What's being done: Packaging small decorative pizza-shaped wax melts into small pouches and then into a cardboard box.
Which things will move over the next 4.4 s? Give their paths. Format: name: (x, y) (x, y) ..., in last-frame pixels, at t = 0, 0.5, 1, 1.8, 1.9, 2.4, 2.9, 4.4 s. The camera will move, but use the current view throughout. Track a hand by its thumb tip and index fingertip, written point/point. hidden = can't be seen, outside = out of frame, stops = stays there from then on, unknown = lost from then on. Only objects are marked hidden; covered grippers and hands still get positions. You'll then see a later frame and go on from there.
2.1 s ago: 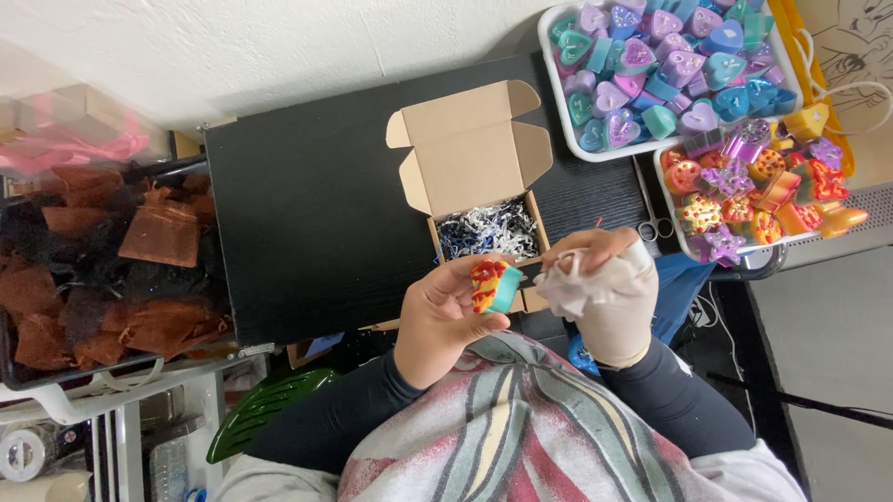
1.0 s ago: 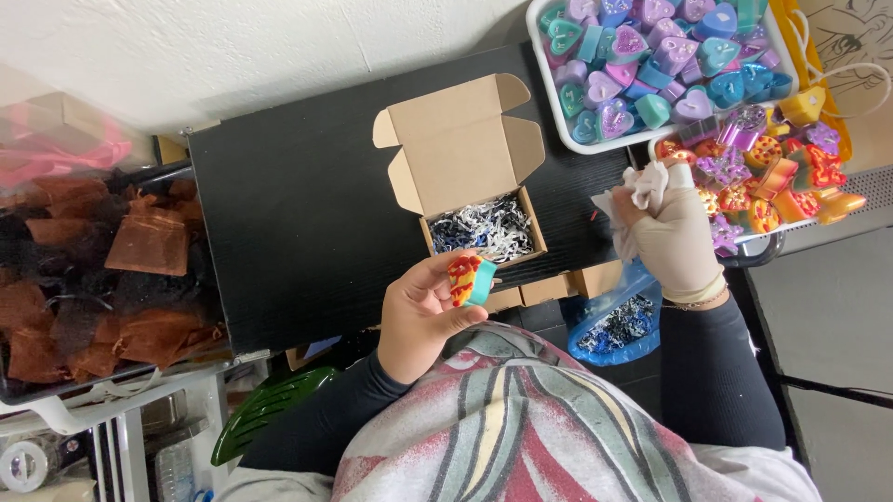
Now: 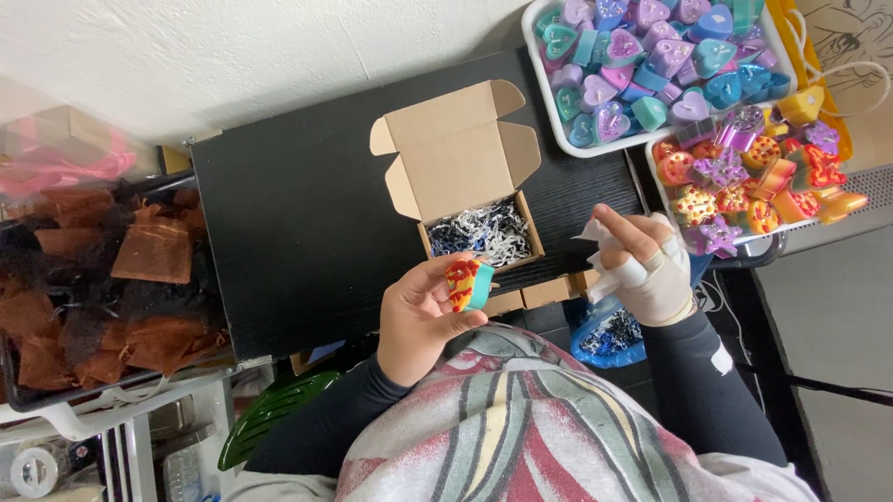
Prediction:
triangular red-yellow wax melt with teal base: (469, 284) (477, 285) (473, 285) (569, 308) (564, 305) (468, 321) (425, 325) (374, 286)
white wiping tissue: (608, 258) (611, 269) (623, 236) (624, 307) (617, 306) (594, 243) (553, 226) (659, 267)
left hand: (482, 322)/(471, 259) (487, 324)/(476, 258) (483, 322)/(472, 257) (542, 336)/(581, 291) (536, 336)/(571, 285) (472, 355)/(472, 283) (442, 352)/(434, 288) (350, 279)/(383, 277)
right hand: (592, 256)/(616, 262) (594, 266)/(612, 266) (613, 226)/(631, 225) (599, 310)/(620, 336) (598, 308)/(623, 330) (597, 268)/(604, 233) (567, 241)/(549, 229) (668, 276)/(656, 259)

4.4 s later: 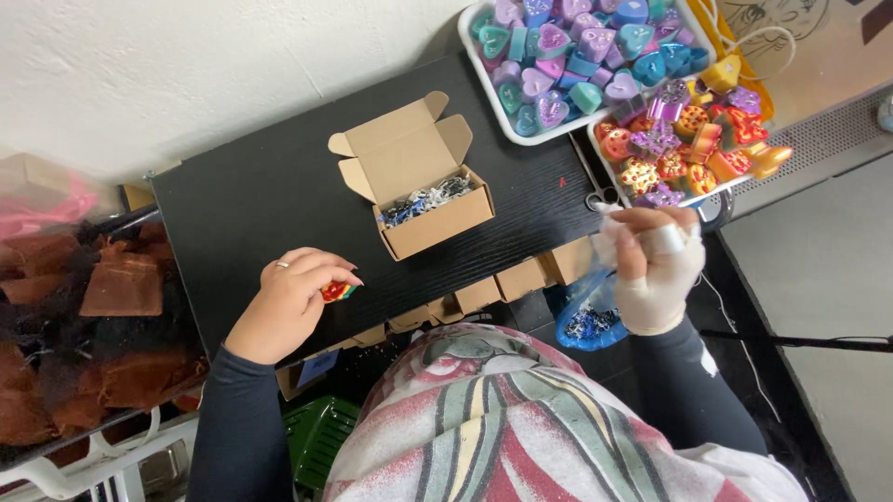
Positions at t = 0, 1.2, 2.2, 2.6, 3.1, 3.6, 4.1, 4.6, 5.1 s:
triangular red-yellow wax melt with teal base: (336, 290) (322, 274) stops
square red-yellow pizza wax melt: (728, 165) (728, 165) (728, 165) (756, 176) (765, 178) (766, 183) (521, 290) (406, 298) (374, 294)
white wiping tissue: (611, 234) (707, 239) (707, 216) (711, 213) (729, 217) (734, 218) (561, 309) (460, 242) (423, 289)
left hand: (319, 290)/(352, 284) (343, 294)/(360, 282) (368, 296)/(382, 285) (379, 299)/(394, 289) (379, 301)/(391, 292) (379, 305)/(392, 296) (470, 328)/(463, 252) (402, 327)/(416, 274) (405, 314)/(369, 281)
right hand: (621, 242)/(606, 227) (728, 192)/(759, 193) (719, 159)/(741, 161) (742, 160)/(761, 171) (751, 168)/(772, 172) (759, 174)/(780, 179) (539, 326)/(527, 258) (478, 281)/(473, 197) (438, 311)/(407, 268)

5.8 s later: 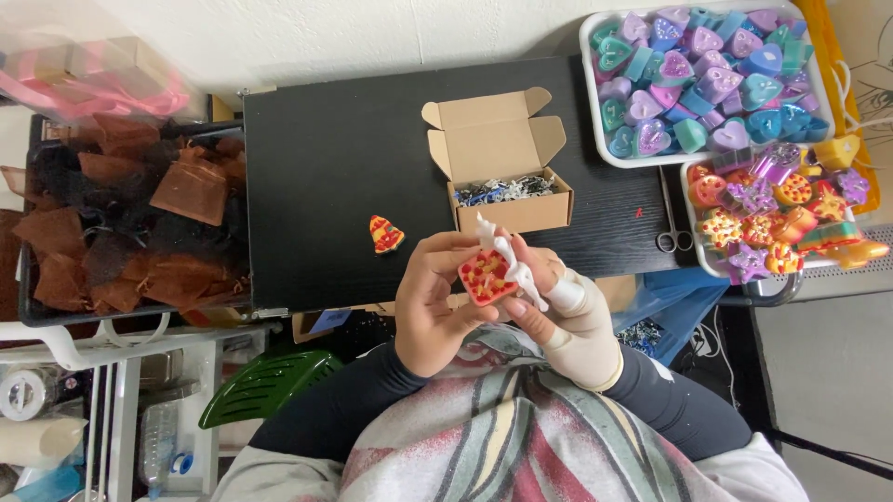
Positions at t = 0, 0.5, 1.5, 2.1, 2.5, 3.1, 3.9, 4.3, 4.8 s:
square red-yellow pizza wax melt: (487, 276) (476, 276) (502, 302) (510, 322) (490, 324) (367, 252) (359, 258) (370, 256) (370, 253)
white wiping tissue: (513, 264) (507, 285) (524, 287) (532, 341) (528, 332) (559, 277) (628, 164) (631, 169) (647, 189)
left hand: (496, 313)/(476, 253) (495, 324)/(465, 239) (511, 316)/(503, 271) (511, 358)/(513, 283) (501, 362)/(500, 290) (396, 277)/(363, 225) (377, 272)/(348, 238) (386, 274)/(357, 237) (207, 205)/(189, 198)
right hand: (512, 312)/(509, 254) (510, 300)/(501, 274) (533, 305)/(497, 256) (534, 322)/(481, 268) (517, 322)/(478, 308) (555, 303)/(548, 250) (617, 209)/(608, 167) (628, 202)/(625, 174) (596, 221)/(606, 221)

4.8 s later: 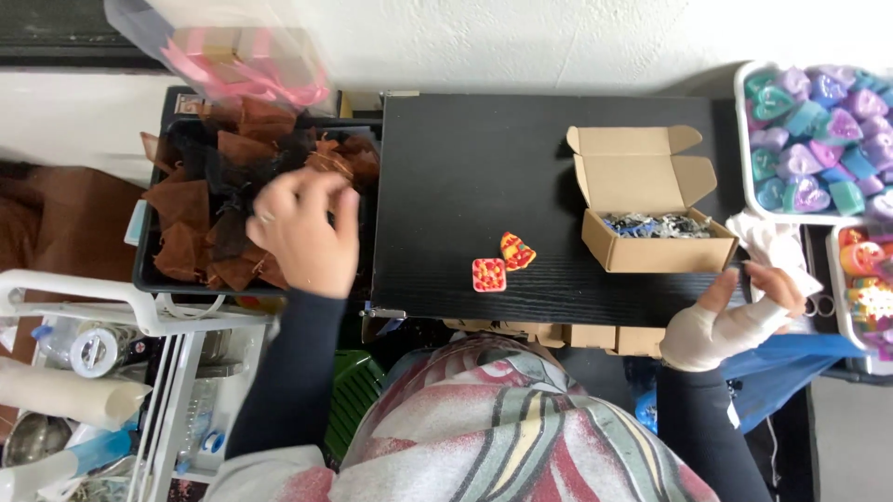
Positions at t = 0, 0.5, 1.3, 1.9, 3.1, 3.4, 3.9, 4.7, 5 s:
brown organza drawstring pouch: (325, 165) (308, 142) (341, 157) (369, 169) (622, 319) (639, 324) (592, 319) (498, 315) (434, 286)
left hand: (353, 194)/(340, 186) (316, 158)/(296, 123) (321, 134)/(315, 138) (357, 156)/(341, 182) (612, 341)/(599, 296) (602, 342)/(584, 335) (564, 355)/(547, 349) (514, 351)/(514, 304) (442, 305)/(438, 268)
right hand: (736, 275)/(752, 277) (729, 262)/(738, 266) (717, 262)/(722, 262) (721, 268)/(731, 272) (630, 373)/(650, 357) (654, 365)/(689, 352) (607, 349)/(634, 328) (542, 352)/(537, 328) (504, 301)/(490, 253)

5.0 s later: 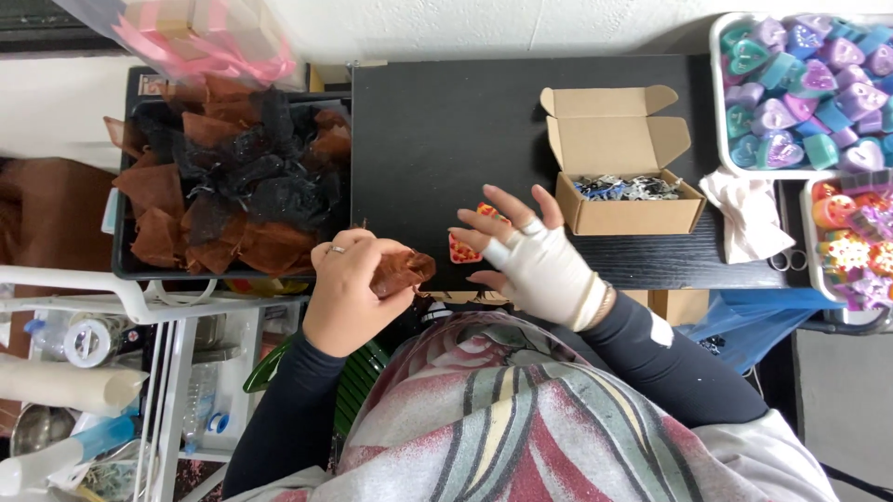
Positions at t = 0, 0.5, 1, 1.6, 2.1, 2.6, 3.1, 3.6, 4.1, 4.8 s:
square red-yellow pizza wax melt: (465, 248) (462, 237) (510, 257) (545, 270) (515, 263) (501, 263) (487, 262) (485, 258) (477, 256) hidden
brown organza drawstring pouch: (405, 271) (420, 268) (472, 260) (521, 266) (516, 260) (517, 256) (509, 253) (514, 245) (496, 249) (501, 234)
brown organza drawstring pouch: hidden (373, 221) (427, 208) (466, 206) (469, 203) (455, 207) (455, 203) (444, 199) (382, 189) (497, 273)
left hand: (412, 289)/(404, 252) (426, 295)/(424, 247) (469, 288)/(474, 238) (503, 294)/(509, 244) (512, 291)/(509, 243) (507, 271)/(507, 230) (496, 229)/(507, 222) (493, 217)/(494, 202) (438, 202)/(430, 201) (482, 282)/(480, 203)
right hand: (473, 282)/(454, 234) (460, 246)/(443, 215) (508, 279)/(511, 236) (543, 296)/(560, 242) (518, 290)/(526, 244) (492, 288)/(511, 241) (507, 258)/(505, 231) (517, 269)/(534, 238) (528, 264)/(532, 244) (521, 278)/(529, 247)

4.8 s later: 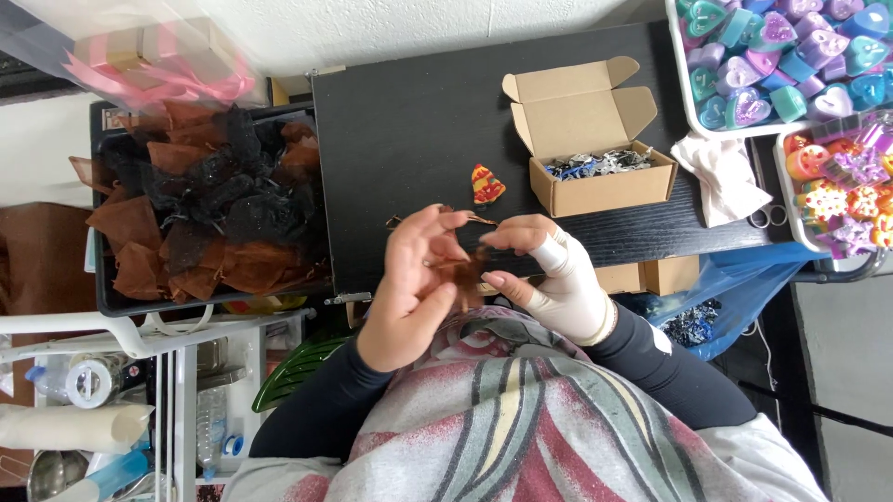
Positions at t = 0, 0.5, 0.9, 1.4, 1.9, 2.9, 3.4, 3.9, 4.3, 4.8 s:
triangular red-yellow wax melt with teal base: (486, 185) (486, 185) (486, 185) (486, 185) (486, 185) (510, 251) (502, 268) (480, 264) (472, 260) (467, 254)
brown organza drawstring pouch: (465, 276) (480, 269) (490, 264) (478, 310) (464, 303) (455, 278) (473, 273) (475, 272) (473, 265) (469, 255)
left hand: (452, 287)/(437, 209) (496, 295)/(472, 218) (491, 280)/(477, 222) (420, 285)/(469, 223) (472, 339)/(499, 274) (465, 299)/(469, 222) (494, 289)/(479, 215) (497, 289)/(478, 210) (489, 274)/(468, 205) (487, 277)/(466, 206)
right hand: (490, 278)/(493, 247) (520, 271)/(523, 254) (536, 277)/(549, 250) (534, 316)/(533, 311) (503, 303)/(493, 297) (501, 270)/(511, 227) (485, 301)/(486, 251) (490, 281)/(490, 246) (491, 270)/(494, 239) (470, 276)/(481, 230)

